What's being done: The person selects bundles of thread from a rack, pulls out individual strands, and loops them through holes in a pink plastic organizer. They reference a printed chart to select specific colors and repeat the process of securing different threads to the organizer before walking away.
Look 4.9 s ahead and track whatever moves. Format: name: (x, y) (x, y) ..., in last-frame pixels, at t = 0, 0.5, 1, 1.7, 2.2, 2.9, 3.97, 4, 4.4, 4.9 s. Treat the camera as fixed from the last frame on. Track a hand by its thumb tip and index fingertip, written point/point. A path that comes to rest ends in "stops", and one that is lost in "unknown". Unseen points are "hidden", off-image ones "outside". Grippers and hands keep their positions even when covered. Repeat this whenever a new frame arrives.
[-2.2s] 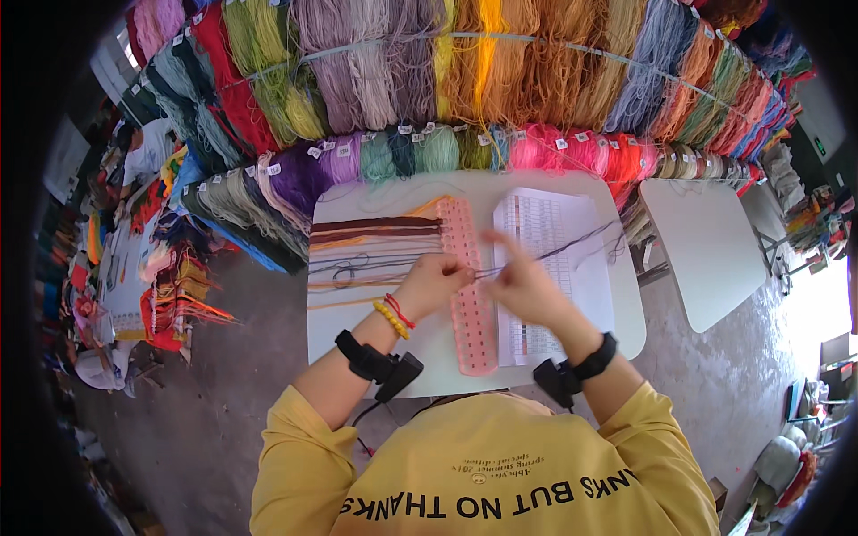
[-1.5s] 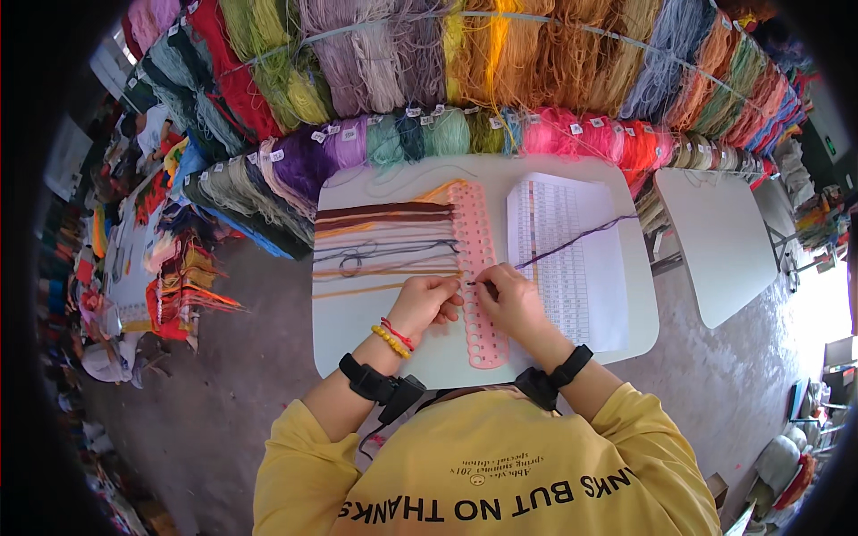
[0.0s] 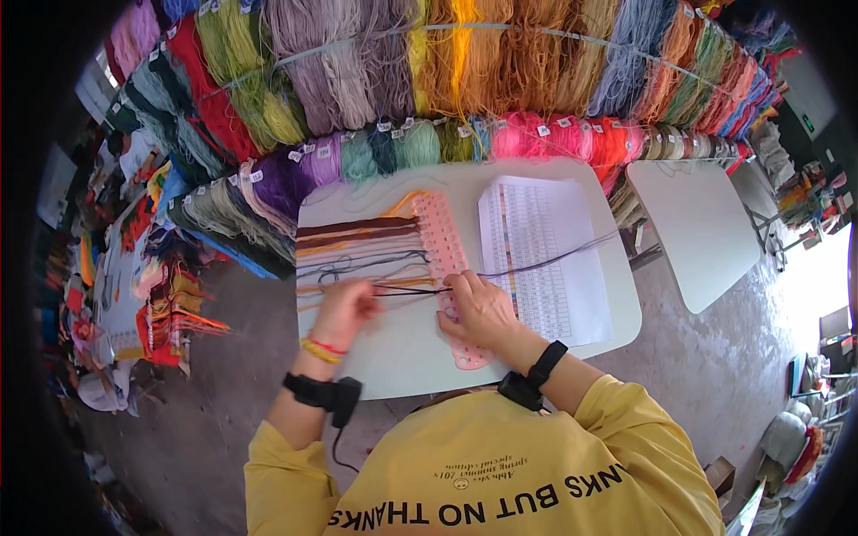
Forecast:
pink plastic thread organizer: (449, 277) (454, 275) (455, 263) (448, 255) stops
dark purple thread strand: (483, 276) (375, 299) stops
left hand: (362, 285)/(369, 293) (158, 255)/(163, 260) unknown
right hand: (446, 312)/(452, 286) (454, 317)/(460, 292) (462, 307)/(464, 290) stops

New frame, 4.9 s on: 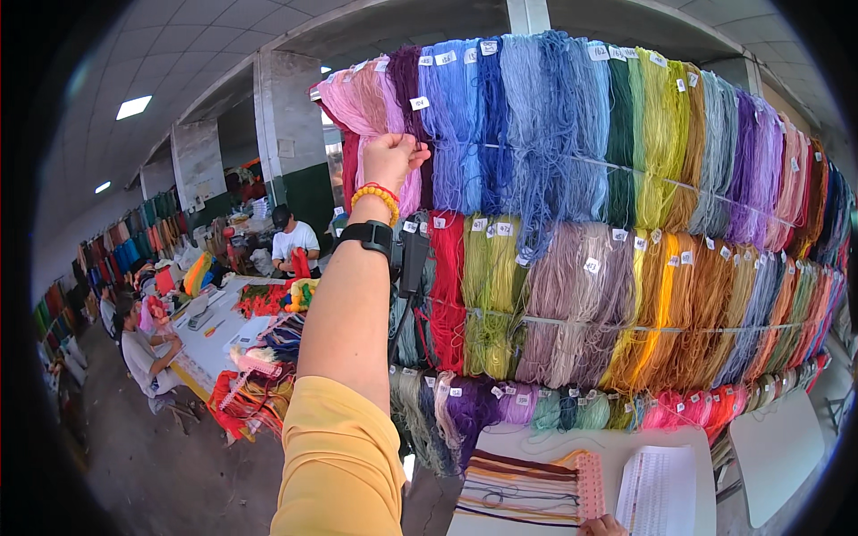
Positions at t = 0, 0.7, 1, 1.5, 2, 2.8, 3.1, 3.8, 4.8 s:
pink plastic thread organizer: (591, 500) (591, 500) (591, 500) (591, 500) (591, 500) (591, 500) (591, 500) (578, 526) (571, 524)
dark plum thread strand: (418, 145) (406, 144) (402, 147) (422, 172) (465, 389) (677, 471) (695, 483) (657, 491) (655, 492)
left hand: (413, 136)/(416, 140) (404, 152)/(403, 152) (399, 167)/(398, 164) (421, 193)/(423, 194) (450, 409)/(455, 404) (569, 486)/(571, 482) (575, 501)/(576, 502) outside outside

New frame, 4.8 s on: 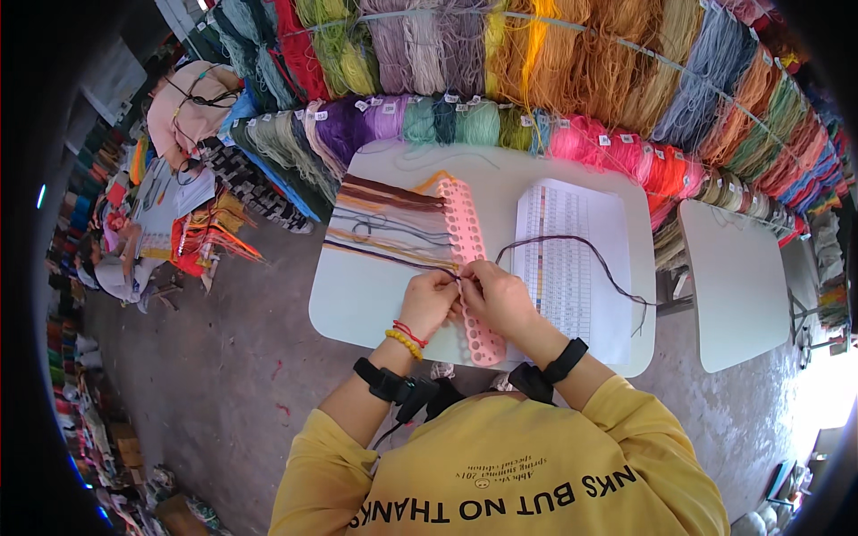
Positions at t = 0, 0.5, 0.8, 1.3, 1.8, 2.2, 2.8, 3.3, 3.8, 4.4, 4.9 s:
pink plastic thread organizer: (471, 271) (463, 272) (464, 270) (467, 271) (463, 271) (469, 265) (488, 258) (484, 259) (494, 257) stops
dark plum thread strand: (566, 237) (556, 297) (437, 281) (393, 289) (393, 275) stops
left hand: (455, 286)/(461, 288) (455, 295)/(465, 291) (324, 278)/(329, 283) (379, 294)/(382, 294) (458, 310)/(441, 294) (458, 305)/(452, 283) (469, 295)/(470, 272) (464, 298)/(463, 273) (478, 297)/(476, 268) (691, 368)/(683, 352) (711, 328)/(702, 319)
right hand: (466, 284)/(470, 275) (467, 291)/(470, 280) (463, 300)/(468, 269) (483, 306)/(483, 285) (535, 311)/(550, 274) (534, 312)/(550, 275) (532, 314)/(550, 273) (579, 316)/(584, 301) (800, 290)/(797, 291) (795, 225)/(793, 226) (805, 220)/(802, 218)

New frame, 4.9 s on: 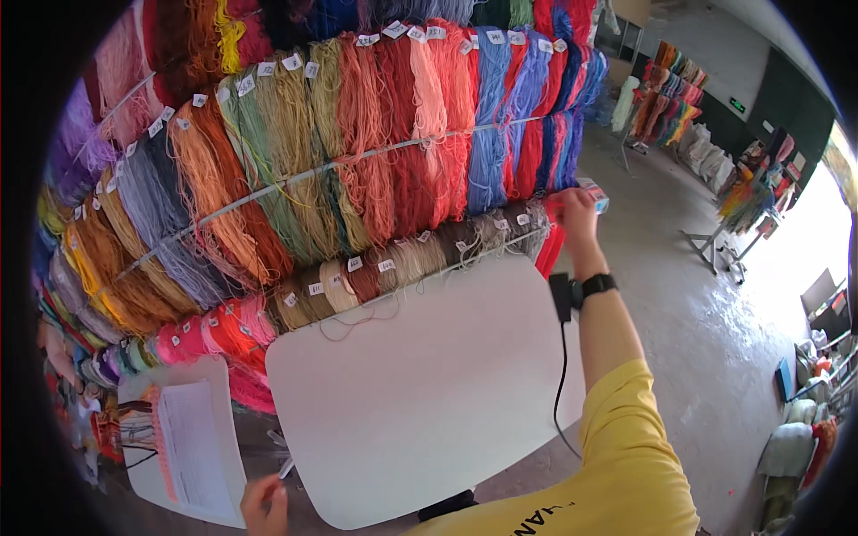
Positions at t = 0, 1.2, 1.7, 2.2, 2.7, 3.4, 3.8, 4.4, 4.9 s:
red thread strand: (556, 212) hidden hidden hidden outside (149, 510) (173, 477) (174, 489) (178, 485)
red thread strand: hidden hidden outside outside (205, 387) (169, 412) (200, 449) stops
left hand: (278, 491)/(276, 480) outside unknown
right hand: (563, 194)/(555, 195) outside outside outside (207, 380)/(211, 381) (160, 393)/(162, 382) (172, 453)/(176, 451) stops

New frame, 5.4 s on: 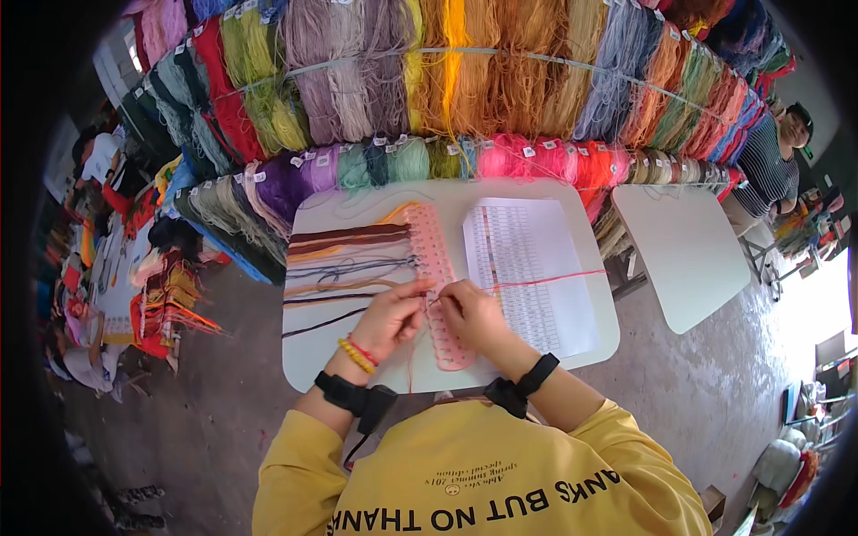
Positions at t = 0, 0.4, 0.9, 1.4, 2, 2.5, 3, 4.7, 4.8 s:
pink plastic thread organizer: (438, 284) (440, 282) (438, 286) (438, 286) (438, 286) (440, 286) (432, 287) (419, 282) (421, 282)
red thread strand: (412, 362) (399, 359) (329, 309) (415, 259) (526, 262) (522, 272) (523, 273) (329, 342) (327, 344)
red thread strand: (530, 283) (486, 292) (351, 315) stops
left hand: (418, 300)/(433, 295) (350, 297)/(353, 308) (244, 301)/(282, 279) (256, 299)/(278, 289) (416, 310)/(429, 316) (431, 314)/(433, 312) (429, 311)/(435, 314) (193, 346)/(196, 344) (193, 349)/(195, 348)
right hand: (447, 306)/(448, 300) (439, 321)/(444, 291) (383, 309)/(385, 295) (467, 236)/(461, 241) (467, 288)/(465, 283) (445, 301)/(449, 296) (439, 308)/(442, 302) (435, 333)/(430, 299) (435, 332)/(430, 297)

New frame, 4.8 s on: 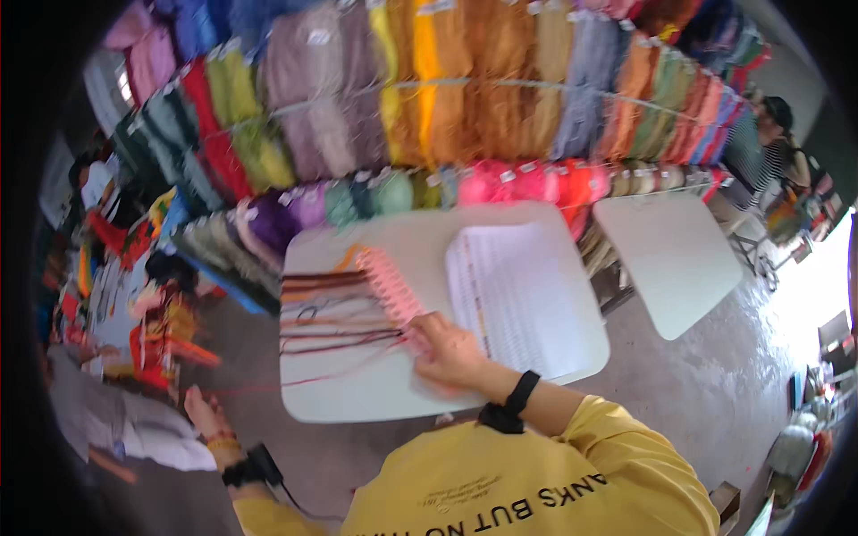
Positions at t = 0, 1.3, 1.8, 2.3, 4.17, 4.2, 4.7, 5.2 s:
pink plastic thread organizer: (405, 312) (411, 323) (443, 317) (455, 314) (453, 321) (454, 322) (458, 320) (452, 313)
red thread strand: (319, 377) (370, 372) stops
left hand: (190, 385)/(192, 384) (413, 358)/(413, 344) (445, 357)/(443, 344) (456, 357)/(453, 344) (452, 357)/(449, 349) (452, 357)/(449, 349) (456, 356)/(457, 353) (451, 350)/(448, 353)
right hand: (423, 360)/(415, 326) (526, 326)/(517, 297) (536, 320)/(525, 296) (548, 331)/(537, 316) (526, 339)/(511, 308) (527, 339)/(512, 308) (528, 338)/(516, 308) (527, 331)/(517, 308)

